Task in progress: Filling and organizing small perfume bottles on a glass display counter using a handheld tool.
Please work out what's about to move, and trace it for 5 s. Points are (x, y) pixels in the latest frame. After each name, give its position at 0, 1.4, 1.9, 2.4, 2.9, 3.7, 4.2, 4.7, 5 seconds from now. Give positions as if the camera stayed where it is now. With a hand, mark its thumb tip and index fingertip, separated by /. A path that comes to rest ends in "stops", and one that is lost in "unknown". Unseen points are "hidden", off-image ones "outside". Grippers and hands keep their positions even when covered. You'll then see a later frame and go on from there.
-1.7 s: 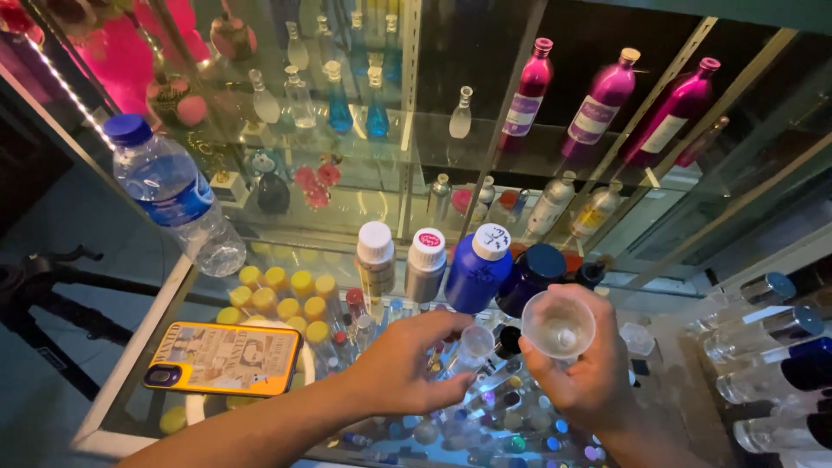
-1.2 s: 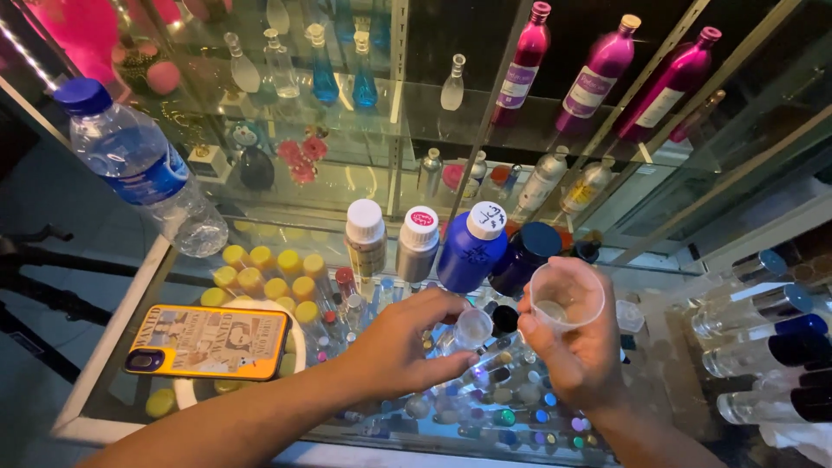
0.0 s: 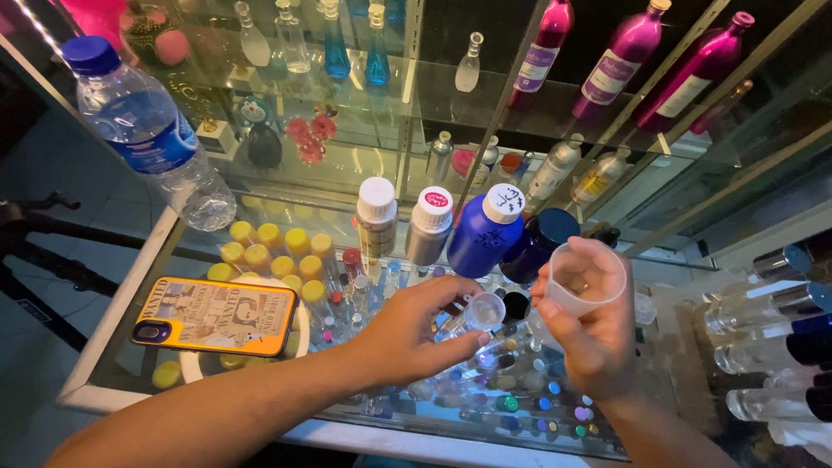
clear plastic measuring cylinder: (582, 286) (549, 295) (548, 292) stops
left hand: (482, 336)/(486, 302) (485, 339)/(482, 279) (477, 336)/(481, 284) (476, 319)/(480, 298) (466, 310)/(479, 292) stops
right hand: (548, 301)/(571, 243) (520, 307)/(559, 257) (516, 310)/(555, 258) (523, 304)/(557, 259) (513, 310)/(553, 263) (513, 303)/(551, 264) (514, 306)/(545, 263) stops

